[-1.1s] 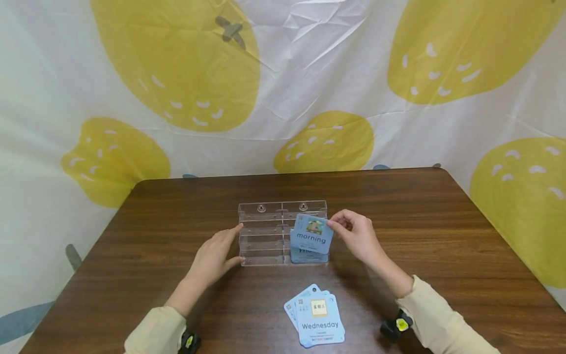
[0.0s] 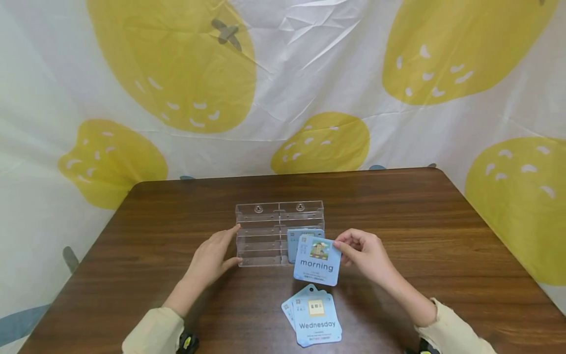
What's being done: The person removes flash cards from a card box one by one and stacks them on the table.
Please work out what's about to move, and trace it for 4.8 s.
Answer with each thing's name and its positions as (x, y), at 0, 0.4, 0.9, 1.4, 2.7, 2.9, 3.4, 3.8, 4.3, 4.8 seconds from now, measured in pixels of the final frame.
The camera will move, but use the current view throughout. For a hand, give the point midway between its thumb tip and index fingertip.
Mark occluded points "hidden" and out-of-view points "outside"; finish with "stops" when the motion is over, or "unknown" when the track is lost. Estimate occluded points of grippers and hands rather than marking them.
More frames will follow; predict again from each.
blue 'morning' flash card: (317, 260) (317, 279) (315, 297) (316, 308) (316, 318) stops
right hand: (335, 241) (332, 256) (329, 272) (329, 281) (326, 291) (326, 291) (333, 287) (335, 284) (338, 272) (338, 255)

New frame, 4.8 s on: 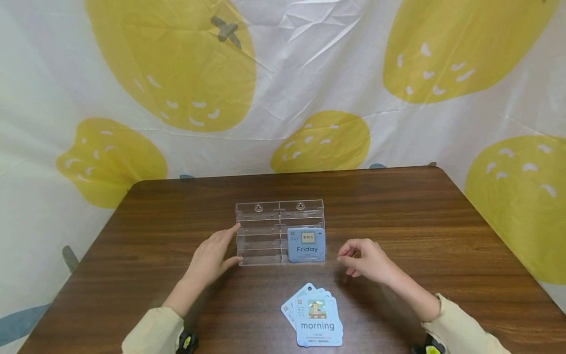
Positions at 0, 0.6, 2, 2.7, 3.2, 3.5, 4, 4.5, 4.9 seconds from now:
blue 'Friday' flash card: (306, 246) (306, 246) (309, 237) (309, 236) (314, 242) (316, 251) (318, 275) (321, 292) (320, 305)
right hand: (338, 254) (324, 233) (325, 222) (328, 221) (333, 228) (335, 233) (332, 252) (334, 266) (332, 276)

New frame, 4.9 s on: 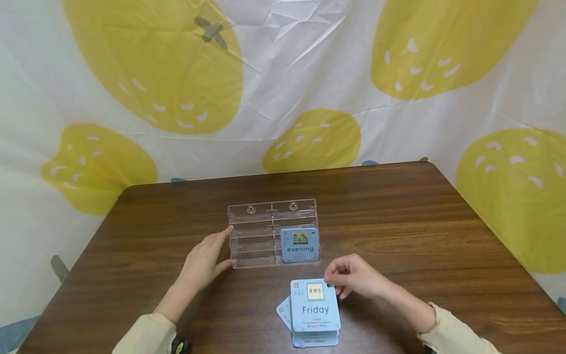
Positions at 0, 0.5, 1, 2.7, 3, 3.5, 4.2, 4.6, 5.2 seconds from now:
blue 'Friday' flash card: (315, 305) (315, 315) (315, 319) (321, 323) stops
right hand: (326, 275) (326, 286) (326, 289) (335, 261) (331, 250) (324, 239) (315, 229) (312, 227) (314, 224)

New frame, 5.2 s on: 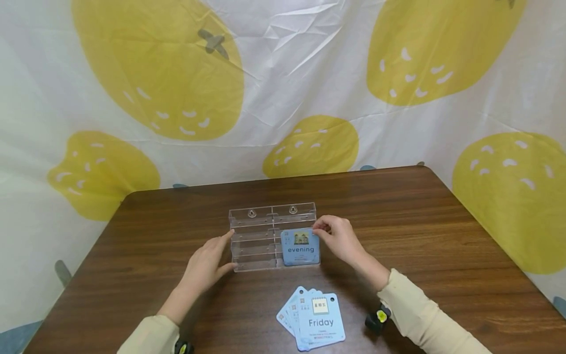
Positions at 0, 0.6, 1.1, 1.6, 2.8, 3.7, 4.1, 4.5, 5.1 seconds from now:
blue 'evening' flash card: (301, 246) (299, 235) (296, 235) (299, 248) (314, 300) (315, 314) stops
right hand: (314, 226) (316, 217) (316, 217) (320, 227) (328, 271) (328, 284) (328, 286) (328, 285) (334, 277)

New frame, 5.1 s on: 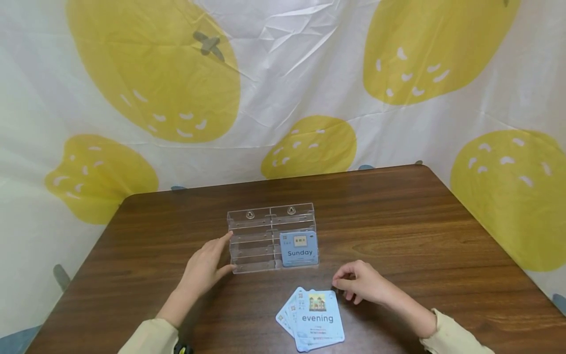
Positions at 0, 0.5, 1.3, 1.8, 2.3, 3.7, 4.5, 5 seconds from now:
right hand: (333, 278) (332, 270) (322, 256) (319, 239) (316, 232) (312, 227) (317, 221) (323, 232)

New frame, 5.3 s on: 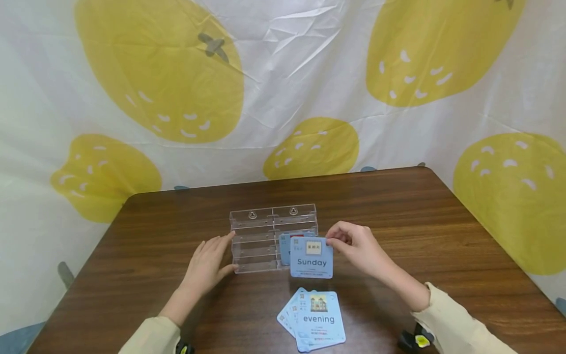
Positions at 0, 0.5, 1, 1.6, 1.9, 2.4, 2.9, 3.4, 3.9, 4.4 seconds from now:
blue 'Sunday' flash card: (311, 258) (314, 270) (319, 284) (318, 302) (318, 310) (317, 315) stops
right hand: (327, 236) (330, 247) (334, 259) (330, 274) (330, 281) (329, 287) (330, 288) (332, 285) (327, 272) (329, 246)

